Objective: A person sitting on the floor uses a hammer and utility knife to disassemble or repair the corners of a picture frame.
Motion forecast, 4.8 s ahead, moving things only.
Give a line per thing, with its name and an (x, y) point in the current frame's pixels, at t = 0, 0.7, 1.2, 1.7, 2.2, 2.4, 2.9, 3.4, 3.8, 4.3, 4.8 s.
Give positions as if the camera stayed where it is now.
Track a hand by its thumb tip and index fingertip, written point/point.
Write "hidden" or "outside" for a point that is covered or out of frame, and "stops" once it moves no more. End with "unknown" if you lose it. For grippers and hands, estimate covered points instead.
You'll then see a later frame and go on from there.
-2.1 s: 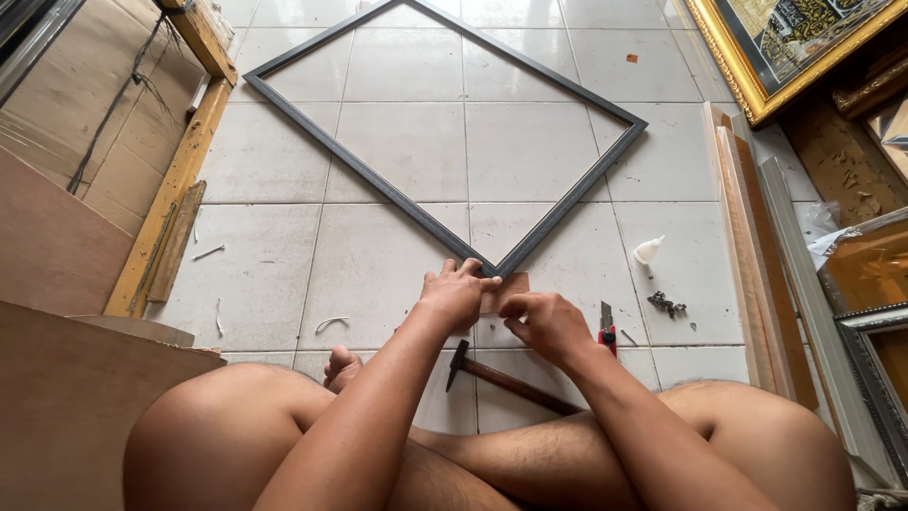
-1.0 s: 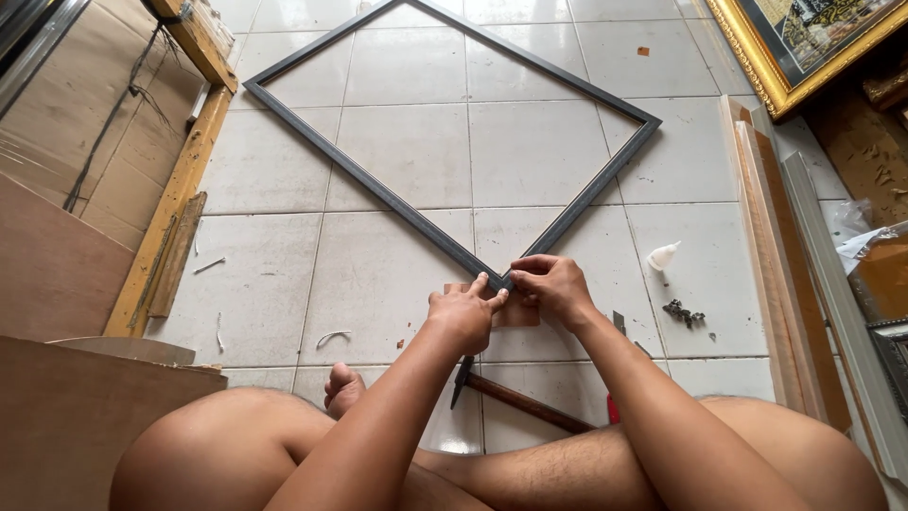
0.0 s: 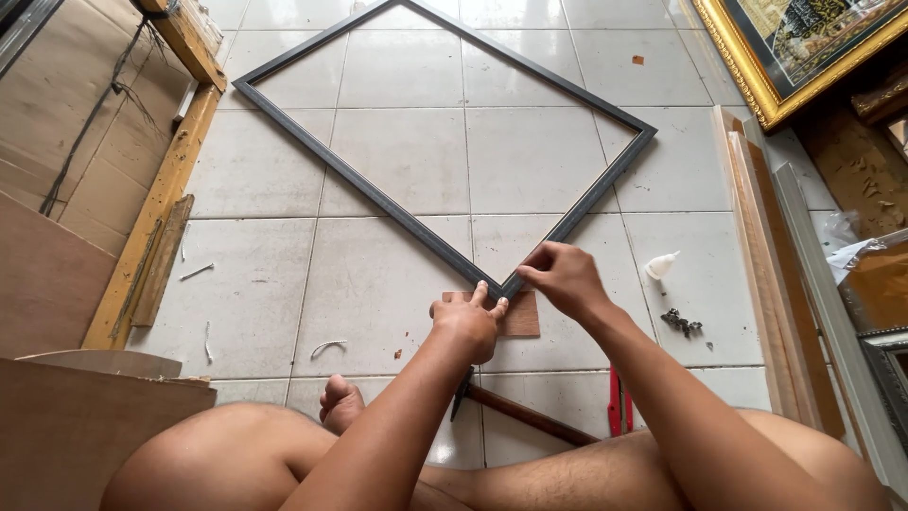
wooden-handled hammer: (519, 412) (519, 412) (519, 412) (519, 412) (521, 417) (541, 369) (564, 326) (556, 328) (561, 329) (554, 328) (552, 331)
left hand: (478, 344)/(500, 304) (493, 353)/(501, 309) (500, 353)/(502, 309) (500, 358)/(503, 305) (457, 323)/(461, 304) (449, 318)/(457, 296) (491, 337)/(510, 309) stops
right hand: (518, 272)/(520, 266) (513, 294)/(501, 281) (511, 292)/(510, 244) (535, 275)/(549, 248) (495, 418)/(486, 390) (514, 374)/(513, 364) (542, 299)/(537, 272) (524, 299)/(515, 275) (531, 297)/(529, 275) (522, 301)/(518, 279) (517, 306)/(515, 283)

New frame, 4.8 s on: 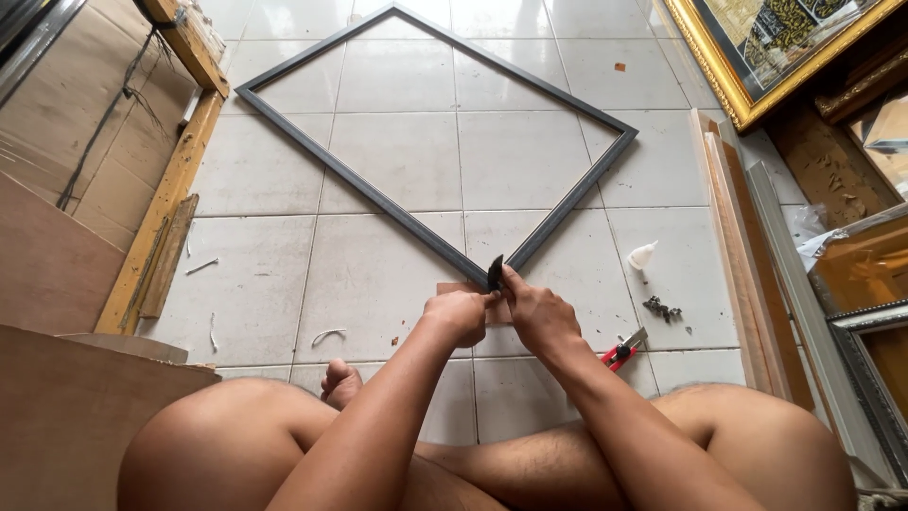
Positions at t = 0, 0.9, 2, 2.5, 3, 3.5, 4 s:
wooden-handled hammer: (538, 314) (539, 315) (523, 401) stops
left hand: (476, 320)/(496, 299) (474, 320)/(496, 297) (480, 349)/(486, 301) (505, 350)/(501, 298) (500, 354)/(495, 305) (498, 335)/(484, 286) (481, 330)/(481, 282)
right hand: (504, 288)/(502, 268) (507, 287)/(506, 268) (563, 373)/(551, 365) (717, 331)/(710, 315) (692, 323)/(691, 319) (549, 280)/(550, 271) (498, 282)/(485, 268)

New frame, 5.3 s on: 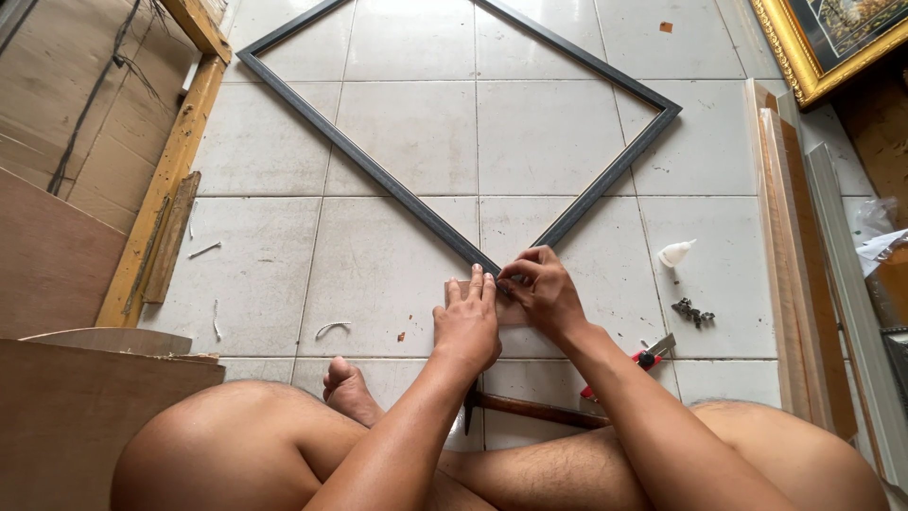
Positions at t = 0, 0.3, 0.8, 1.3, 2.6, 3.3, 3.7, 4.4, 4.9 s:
wooden-handled hammer: (529, 409) (529, 409) (529, 409) (529, 409) (529, 409) (534, 402) (570, 311) (553, 311) (557, 299)
left hand: (481, 331)/(487, 281) (483, 331)/(487, 281) (480, 331)/(487, 279) (479, 330)/(487, 280) (479, 329)/(486, 280) (456, 321)/(442, 273) (482, 327)/(482, 283) (496, 321)/(489, 277) (491, 331)/(492, 283)
right hand: (504, 281)/(501, 276) (511, 284)/(507, 278) (509, 287)/(507, 274) (513, 282)/(508, 273) (516, 280)/(513, 262) (508, 420)/(499, 402) (542, 301)/(541, 294) (528, 291)/(526, 274) (524, 274)/(524, 259)

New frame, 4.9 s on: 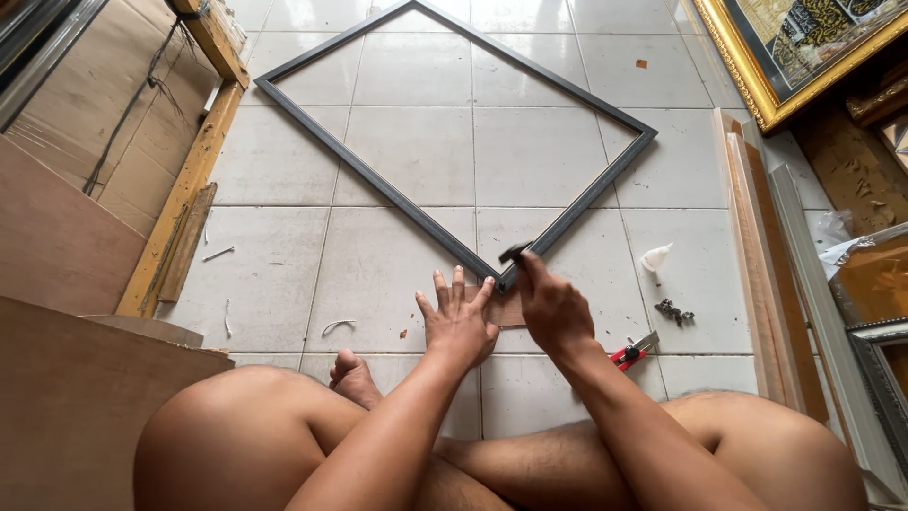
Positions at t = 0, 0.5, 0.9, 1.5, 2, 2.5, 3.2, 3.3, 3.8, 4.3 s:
wooden-handled hammer: (549, 295) (557, 287) (551, 293) (545, 318) (547, 319) (533, 352) (518, 371) stops
left hand: (489, 325)/(490, 283) (489, 330)/(491, 285) (487, 330)/(490, 284) (487, 328)/(490, 282) (484, 327)/(489, 283) (471, 291)/(482, 266) (483, 313)/(486, 256) (484, 307)/(486, 256) (488, 307)/(486, 278) (489, 311)/(490, 288)
right hand: (520, 269)/(519, 258) (530, 262)/(530, 253) (525, 265)/(524, 256) (510, 291)/(512, 287) (514, 294)/(520, 296) (497, 352)/(505, 346) (516, 316)/(510, 309) (514, 315)/(509, 314) (513, 311)/(513, 310) (521, 277)/(523, 272)

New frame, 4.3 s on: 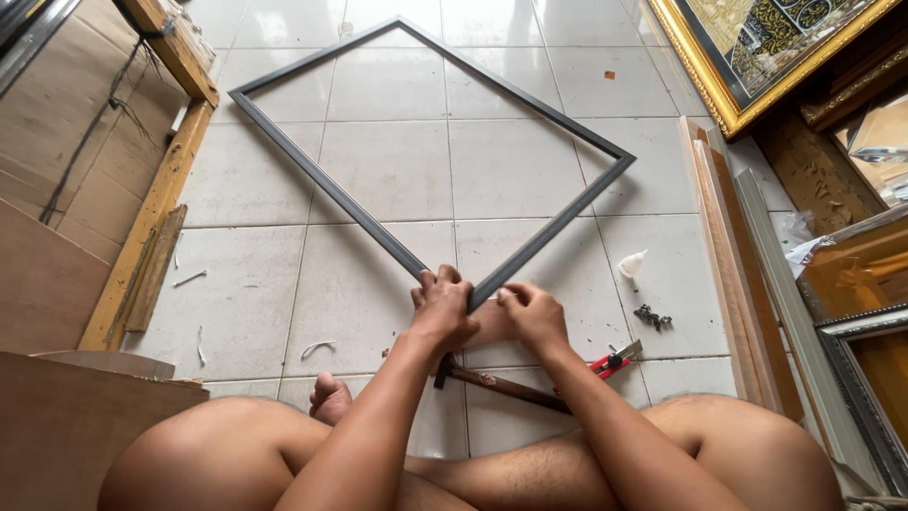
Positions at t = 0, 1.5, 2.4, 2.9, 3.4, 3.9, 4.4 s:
dark grey picture frame: (433, 146) (435, 156) (503, 142) (499, 140) (472, 145) (471, 148) (478, 144)
left hand: (470, 324)/(469, 302) (399, 275)/(359, 264) (469, 298)/(475, 263) (480, 307)/(476, 287) (488, 314)/(480, 298) (484, 293)/(478, 298) (498, 339)/(497, 318)
right hand: (500, 290)/(501, 285) (529, 274)/(539, 277) (505, 317)/(504, 295) (498, 340)/(507, 325) (498, 340)/(507, 329) (586, 317)/(575, 310) (670, 294)/(665, 286)

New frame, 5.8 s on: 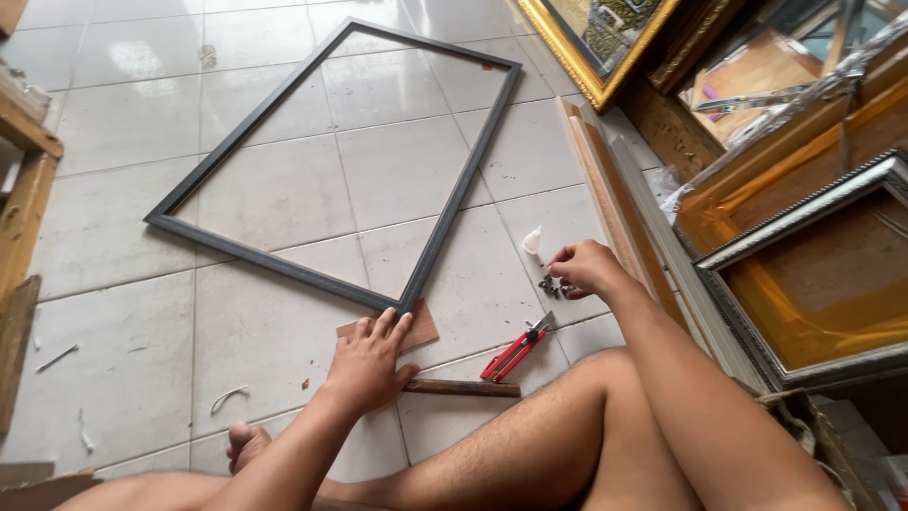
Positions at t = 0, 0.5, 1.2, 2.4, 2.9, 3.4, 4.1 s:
right hand: (554, 275)/(552, 272) (418, 293)/(413, 282) (405, 298)/(387, 272) (403, 298)/(400, 292) (404, 298)/(401, 294) (410, 305)/(405, 294) (405, 292)/(408, 288)

